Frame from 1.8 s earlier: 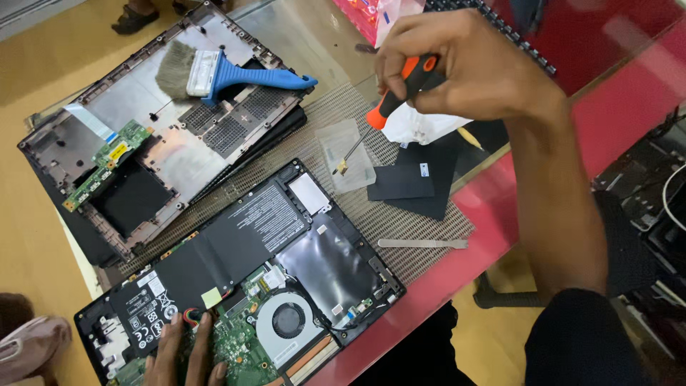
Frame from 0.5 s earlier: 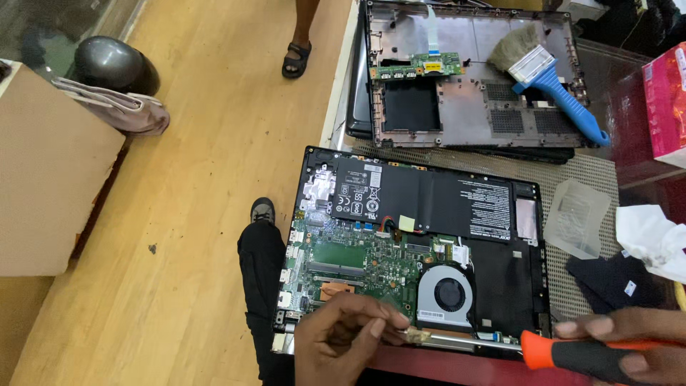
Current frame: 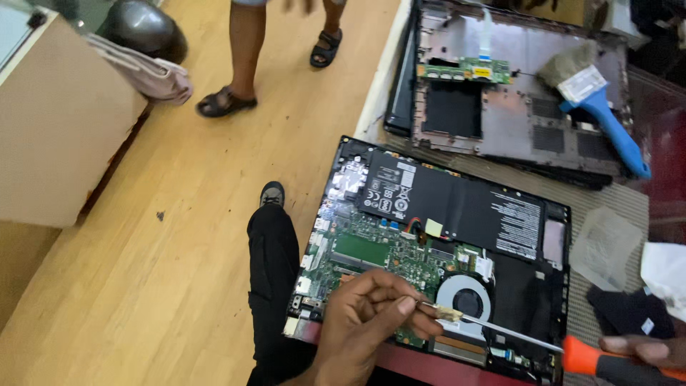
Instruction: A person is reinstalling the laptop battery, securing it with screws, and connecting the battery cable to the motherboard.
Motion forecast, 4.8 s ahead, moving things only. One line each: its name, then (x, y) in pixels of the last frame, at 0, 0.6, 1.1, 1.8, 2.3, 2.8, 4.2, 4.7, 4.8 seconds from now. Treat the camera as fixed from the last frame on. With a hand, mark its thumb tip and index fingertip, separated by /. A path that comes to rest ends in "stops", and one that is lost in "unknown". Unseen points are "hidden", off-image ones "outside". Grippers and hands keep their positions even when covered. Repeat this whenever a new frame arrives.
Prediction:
orange and black screwdriver: (579, 356) (557, 343) (525, 304) (475, 160) (470, 157) (467, 152) (373, 144) (408, 164) (411, 164)
left hand: (414, 303)/(417, 298) (407, 284)/(411, 282) (388, 273)/(393, 250) (384, 280)/(378, 230) (370, 270)/(373, 233) (354, 248)/(366, 225) (389, 189)/(389, 196) (386, 193)/(393, 190) (384, 194)/(386, 190)
right hand: (617, 343)/(587, 360) (611, 342)/(584, 336) (571, 355)/(574, 316) (463, 162)/(490, 132) (450, 157)/(483, 140) (447, 152)/(479, 133) (472, 111)/(473, 104) (424, 163)/(480, 120) (439, 168)/(460, 131)

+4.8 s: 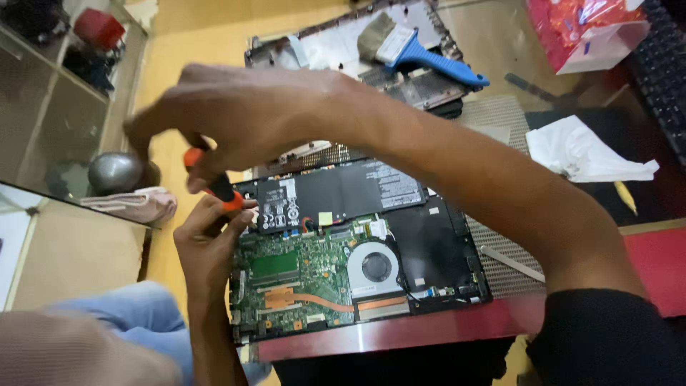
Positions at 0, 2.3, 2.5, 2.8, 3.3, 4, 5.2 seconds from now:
orange and black screwdriver: (223, 191) (187, 187) (186, 180) (165, 198) (148, 205) (174, 218) hidden
right hand: (193, 192)/(188, 163) (202, 198)/(194, 193) (201, 194)/(196, 189) (182, 205)/(172, 208) (167, 213)/(159, 216) (175, 226)/(167, 226) (163, 227)/(179, 194)

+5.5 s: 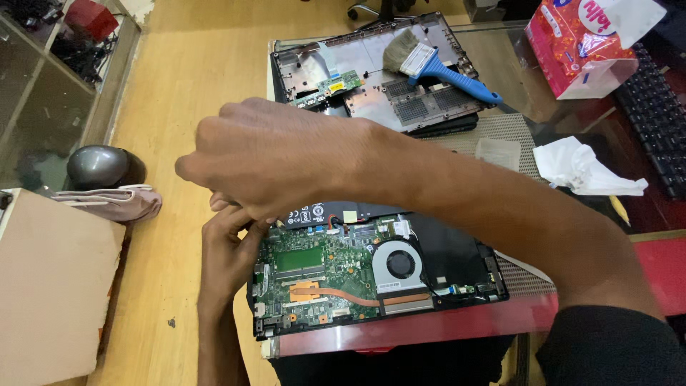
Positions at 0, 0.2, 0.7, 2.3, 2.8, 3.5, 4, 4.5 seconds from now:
orange and black screwdriver: hidden hidden (246, 209) (265, 185) (268, 188) (267, 194) (333, 136) (640, 254)
left hand: (271, 217)/(271, 231) (269, 218)/(274, 226) (174, 236)/(184, 223) unknown
right hand: (227, 206)/(229, 180) (206, 206)/(221, 179) (216, 203)/(213, 178) (218, 165)/(224, 149) (232, 177)/(242, 156) (242, 192)/(251, 172) (350, 116)/(354, 109) outside

